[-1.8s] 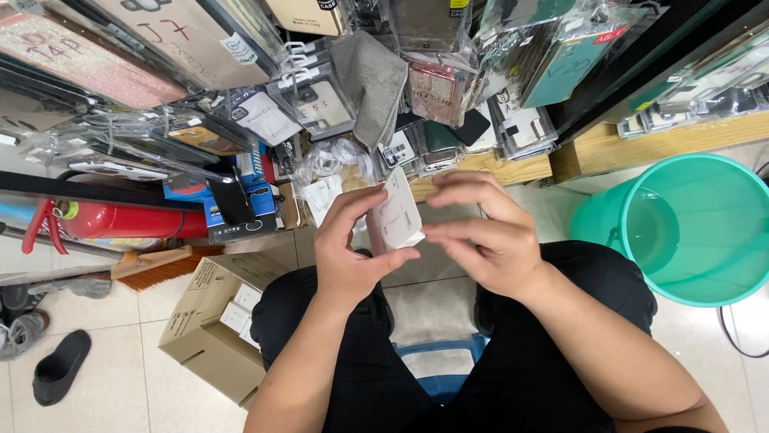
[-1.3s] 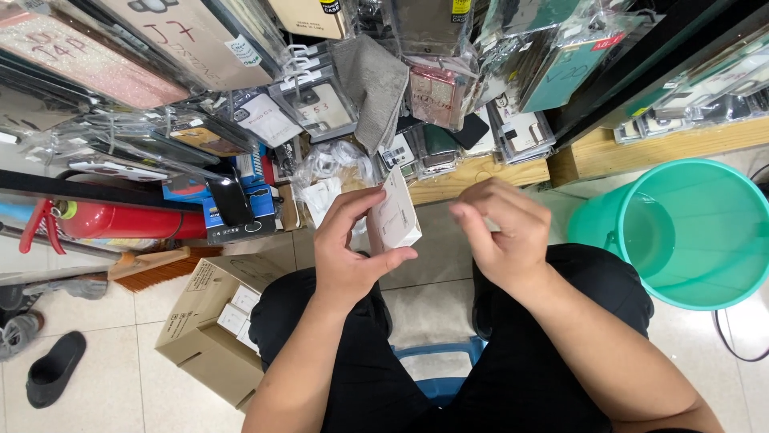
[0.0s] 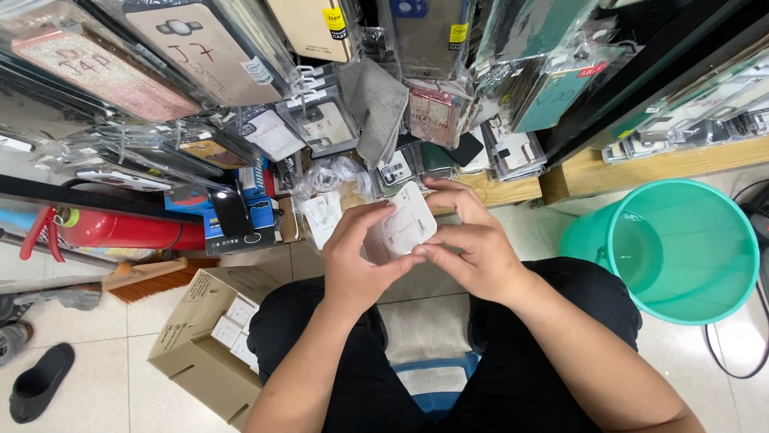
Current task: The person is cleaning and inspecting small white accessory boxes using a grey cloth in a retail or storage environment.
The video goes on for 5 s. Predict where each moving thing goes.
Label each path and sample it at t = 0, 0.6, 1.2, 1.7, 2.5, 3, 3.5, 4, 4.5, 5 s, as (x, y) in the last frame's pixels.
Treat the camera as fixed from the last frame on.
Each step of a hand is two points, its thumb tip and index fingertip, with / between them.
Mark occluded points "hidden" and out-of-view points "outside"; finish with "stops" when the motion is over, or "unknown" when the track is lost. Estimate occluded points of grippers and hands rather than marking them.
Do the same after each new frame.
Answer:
small white accessory box: (401, 224) (396, 217) (415, 248) (406, 262) (408, 261) (404, 261) (407, 242) (408, 248) (406, 239) (407, 255)
left hand: (422, 252)/(390, 206) (409, 249)/(388, 205) (394, 240)/(410, 219) (396, 240)/(402, 226) (405, 238)/(403, 234) (403, 239)/(400, 226) (399, 231)/(399, 225) (407, 237)/(405, 234) (396, 235)/(401, 227) (409, 245)/(411, 242)
right hand: (414, 244)/(416, 250) (414, 240)/(409, 212) (431, 224)/(427, 219) (415, 240)/(410, 228) (419, 237)/(414, 235) (414, 239)/(408, 226) (414, 235)/(409, 225) (413, 236)/(407, 234) (416, 235)/(411, 229) (414, 245)/(410, 245)

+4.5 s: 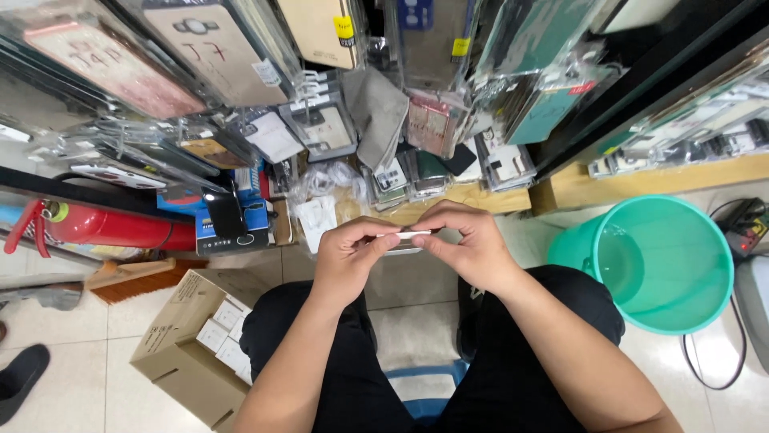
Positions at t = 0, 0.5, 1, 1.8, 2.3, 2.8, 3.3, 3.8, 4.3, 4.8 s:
small white accessory box: (405, 241) (406, 257) (408, 260) (401, 242) (397, 251) (396, 250) (402, 261) (407, 267) (408, 267) (415, 278)
left hand: (396, 237)/(400, 229) (408, 247)/(410, 244) (408, 245)/(411, 242) (406, 236)/(397, 221) (401, 235)/(389, 218) (399, 252)/(396, 209) (417, 274)/(414, 219) (433, 310)/(403, 233) (437, 295)/(407, 235) (445, 302)/(416, 241)
right hand: (415, 238)/(411, 232) (413, 247)/(409, 247) (416, 245)/(413, 246) (413, 237)/(408, 206) (412, 235)/(405, 217) (419, 232)/(416, 213) (408, 283)/(407, 247) (425, 275)/(426, 267) (420, 264)/(418, 230) (426, 262)/(431, 219)

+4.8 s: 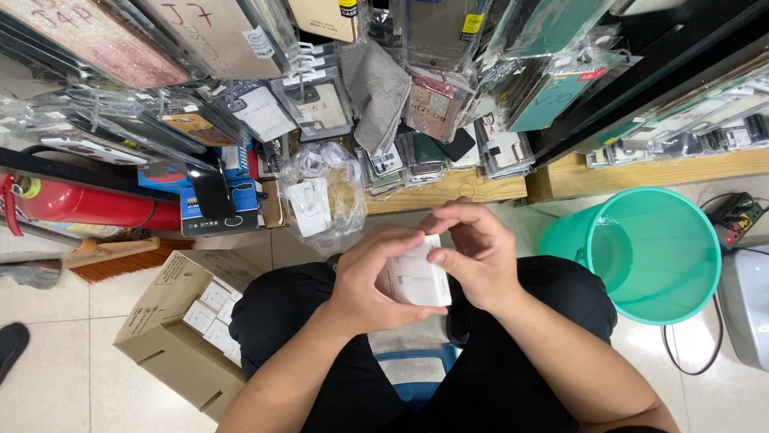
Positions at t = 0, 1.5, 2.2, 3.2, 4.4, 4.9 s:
small white accessory box: (417, 273) (422, 271) (407, 244) (418, 266) (406, 267) (416, 256)
left hand: (448, 299)/(420, 236) (445, 299)/(429, 232) (433, 282)/(412, 211) (432, 312)/(425, 232) (397, 277)/(428, 218) (401, 253)/(421, 225)
right hand: (428, 256)/(434, 211) (431, 230)/(423, 213) (413, 257)/(418, 186) (434, 220)/(430, 201) (454, 234)/(430, 224) (438, 229)/(436, 221)

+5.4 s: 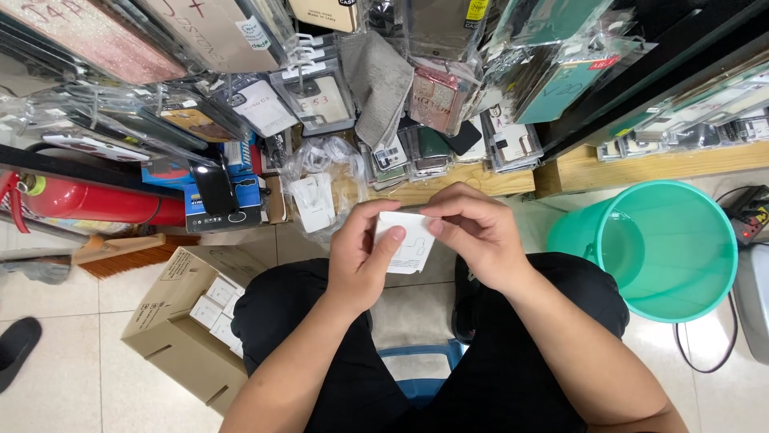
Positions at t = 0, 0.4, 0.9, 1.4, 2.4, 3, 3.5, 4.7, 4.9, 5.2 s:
small white accessory box: (405, 242) (402, 250) (407, 238) (414, 227) (420, 230) (416, 227) (410, 252) (405, 251) (407, 242) (406, 244)
left hand: (399, 230)/(399, 206) (394, 231)/(395, 209) (397, 227)/(393, 198) (429, 248)/(407, 196) (434, 264)/(415, 218) (433, 259)/(406, 204) (386, 231)/(391, 219) (387, 227)/(395, 218) (394, 232)/(389, 217) (392, 230)/(388, 222)
right hand: (429, 224)/(421, 214) (420, 236)/(419, 211) (422, 241)/(426, 216) (417, 234)/(421, 218) (415, 250)/(417, 239) (418, 243)/(420, 232) (435, 224)/(428, 217) (428, 230)/(426, 221) stops

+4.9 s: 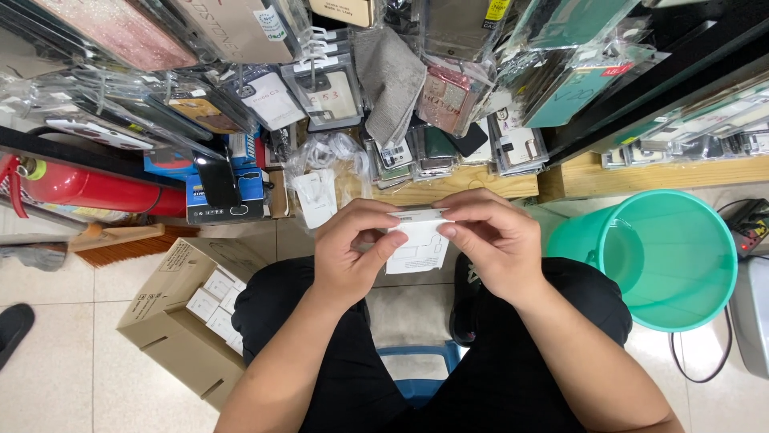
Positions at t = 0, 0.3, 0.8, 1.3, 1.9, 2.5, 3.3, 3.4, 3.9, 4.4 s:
small white accessory box: (417, 242) (417, 244) (406, 243) (405, 245) (397, 214) (395, 207) (419, 199) (424, 201) (443, 221) (440, 221)
left hand: (404, 232)/(400, 216) (403, 229)/(398, 222) (381, 209)/(387, 201) (387, 207)/(384, 201) (369, 195)/(380, 183) (363, 198)/(373, 187) (383, 210)/(376, 180) (387, 212)/(380, 185) (404, 226)/(405, 200) (406, 227)/(405, 200)
right hand: (440, 226)/(440, 215) (440, 226)/(440, 219) (417, 265)/(433, 199) (421, 282)/(426, 189) (494, 203)/(462, 175) (414, 278)/(407, 239) (462, 235)/(479, 153) (468, 234)/(493, 152) (474, 255)/(478, 156) (480, 255)/(474, 163)

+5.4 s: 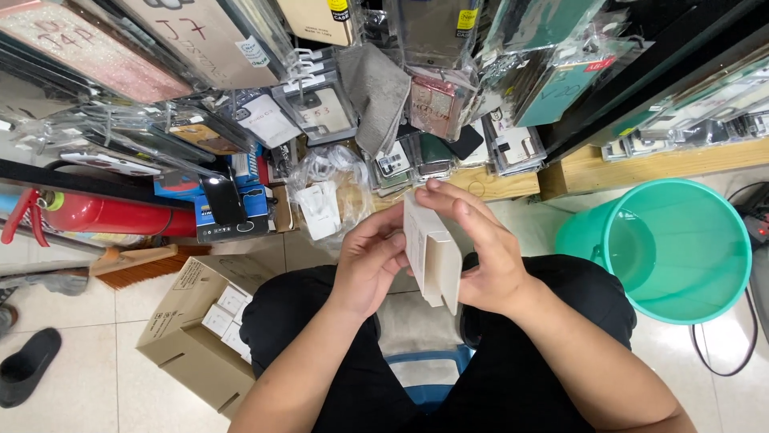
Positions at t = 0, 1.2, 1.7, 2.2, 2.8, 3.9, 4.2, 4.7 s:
small white accessory box: (430, 253) (406, 200) (356, 194) (232, 186) (251, 177) (271, 185) (318, 197) (363, 213)
coiled white cable: hidden hidden hidden hidden hidden (348, 203) (406, 217) (444, 202)
left hand: (401, 238)/(405, 208) (393, 232)/(369, 194) (367, 213)/(347, 188) (241, 190)/(234, 184) (254, 181)/(248, 176) (283, 193)/(259, 168) (325, 210)/(288, 176) (370, 234)/(351, 205)
right hand: (407, 265)/(454, 195) (436, 216)/(416, 207) (426, 201)/(416, 190) (354, 221)/(354, 215) (342, 159)/(339, 142) (356, 203)/(351, 187) (424, 222)/(415, 195) (453, 199)/(429, 184)

